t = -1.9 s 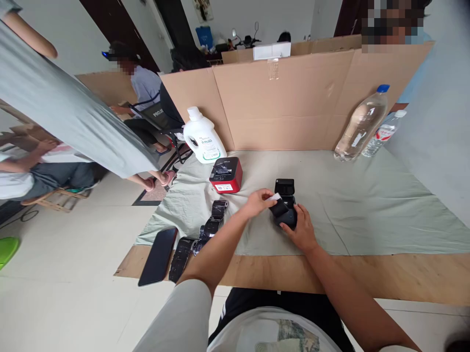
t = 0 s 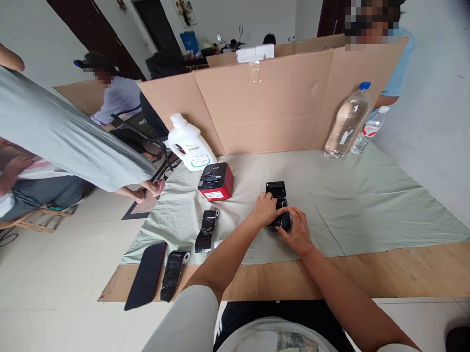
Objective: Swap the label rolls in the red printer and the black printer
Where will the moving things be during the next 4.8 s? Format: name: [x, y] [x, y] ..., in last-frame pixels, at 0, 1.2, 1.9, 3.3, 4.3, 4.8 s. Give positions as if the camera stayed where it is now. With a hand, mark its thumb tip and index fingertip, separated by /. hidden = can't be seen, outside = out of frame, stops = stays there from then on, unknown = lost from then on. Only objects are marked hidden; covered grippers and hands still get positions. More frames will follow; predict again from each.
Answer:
small black label printer: [279, 209] [275, 211] [277, 215] [339, 167] [341, 171] [341, 171]
red label printer with black lid: [216, 182] [216, 182] [216, 182] [216, 182] [217, 182] [275, 205]
left hand: [284, 205]/[277, 204] [279, 202]/[277, 202] [273, 215]/[276, 204] [275, 218]/[275, 208] [204, 180]/[211, 179] [260, 212]/[259, 199]
right hand: [278, 225]/[288, 207] [278, 225]/[280, 212] [275, 228]/[282, 211] [330, 177]/[339, 164] unknown

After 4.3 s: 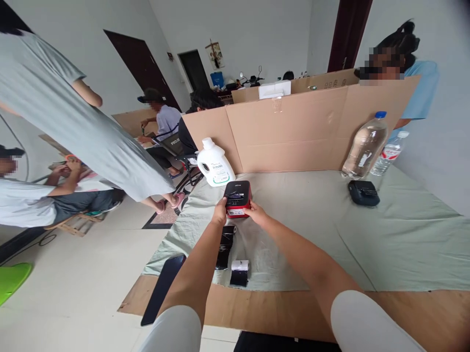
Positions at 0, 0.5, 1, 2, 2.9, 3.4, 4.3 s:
red label printer with black lid: [238, 198] [296, 225] [302, 231] [301, 232] [300, 228] stops
black label roll with medium tail: [226, 242] [226, 242] [226, 242] [226, 242] [226, 242] [226, 242] [300, 230]
black label roll with long marbled tail: hidden hidden hidden [301, 236] [296, 227] [258, 236] [205, 248]
left hand: [227, 196]/[233, 195] [280, 231]/[278, 218] [281, 232]/[278, 220] unknown

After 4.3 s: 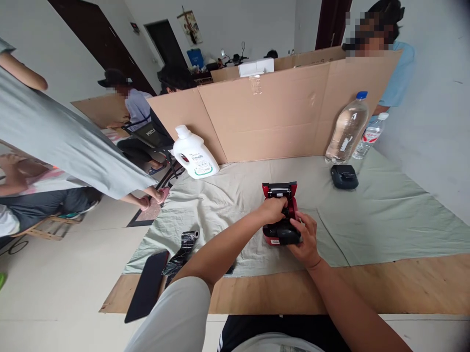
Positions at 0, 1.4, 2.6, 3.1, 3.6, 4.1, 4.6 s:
small black label printer: [344, 177] [344, 177] [344, 177] [339, 172] [303, 198] [279, 224] [280, 225]
red label printer with black lid: [281, 215] [280, 217] [215, 184] stops
left hand: [283, 217]/[287, 208] [273, 231]/[271, 214] [203, 182]/[204, 181] [287, 215]/[285, 204] [300, 283]/[311, 262] [268, 225]/[270, 224] [269, 225]/[270, 214]
right hand: [287, 236]/[290, 221] [280, 234]/[292, 216] [216, 198]/[223, 181] [331, 176]/[346, 167] [302, 205]/[313, 190] [274, 238]/[284, 219] [276, 241]/[282, 225]

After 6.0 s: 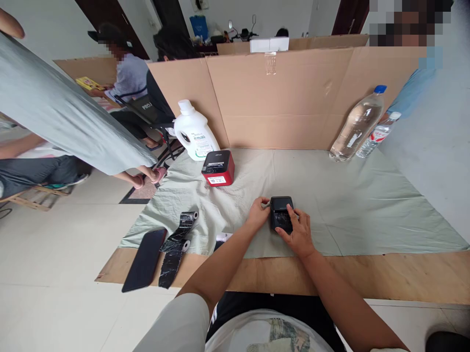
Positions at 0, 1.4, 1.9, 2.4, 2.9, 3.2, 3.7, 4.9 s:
white label roll with short black tail: [222, 240] [222, 240] [222, 240] [245, 237] [283, 210] [285, 205] [287, 204] hidden
glossy black label roll with white-edged tail: hidden [285, 203] [201, 238] stops
left hand: [270, 209]/[271, 201] [285, 207]/[284, 201] [206, 234]/[210, 227] [245, 240]/[250, 233] [283, 213]/[288, 206] [283, 205]/[284, 200] [284, 206]/[283, 202] [280, 213]/[283, 202]
right hand: [277, 226]/[288, 204] [276, 226]/[291, 205] [275, 226]/[289, 206] [276, 225]/[287, 207] [286, 227]/[288, 215] [291, 219]/[287, 215] [292, 219]/[287, 213] [288, 220]/[289, 215]

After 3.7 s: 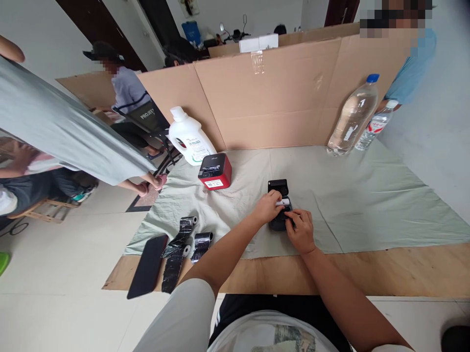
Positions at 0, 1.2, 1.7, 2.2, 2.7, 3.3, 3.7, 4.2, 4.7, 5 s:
small black label printer: [279, 207] [281, 211] [280, 210] [278, 208] [342, 166] [345, 170] stops
red label printer with black lid: [215, 171] [215, 171] [215, 171] [215, 171] [215, 171] [215, 171] [216, 173] [275, 201] [279, 206] [278, 206]
left hand: [282, 206]/[280, 201] [276, 214]/[279, 202] [279, 219]/[281, 209] [268, 217]/[268, 205] [284, 232]/[285, 215] [216, 186]/[215, 182] [199, 174]/[204, 172] [259, 208]/[257, 199] [260, 208]/[255, 196] [264, 210]/[262, 189]
right hand: [289, 218]/[284, 213] [285, 220]/[286, 215] [281, 222]/[285, 208] [272, 218]/[286, 198] [333, 173]/[352, 163] [276, 176]/[279, 163] unknown

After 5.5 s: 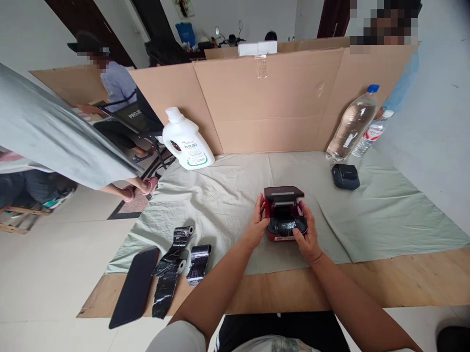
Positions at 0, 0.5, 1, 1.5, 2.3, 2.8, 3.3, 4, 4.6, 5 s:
black label roll with medium tail: [283, 220] [283, 220] [286, 215] [239, 243] [219, 245] stops
black label roll with long marbled tail: [180, 239] [180, 239] [180, 239] [180, 239] [180, 239] [242, 235] [285, 210] [283, 216] [285, 218] hidden
left hand: [271, 220]/[263, 194] [273, 208]/[275, 203] [288, 210]/[286, 209] [240, 229]/[243, 221] [188, 232]/[190, 223] [237, 233]/[244, 219] [282, 212]/[287, 203] [286, 209]/[286, 207] [275, 194]/[274, 180] [277, 226]/[277, 208]
right hand: [295, 228]/[302, 207] [295, 236]/[295, 216] [296, 234]/[298, 217] [295, 232]/[300, 214] [296, 232]/[299, 215] [293, 231]/[300, 214] [294, 234]/[291, 225] [290, 234]/[289, 228] [297, 235]/[295, 233] [293, 235]/[296, 233]

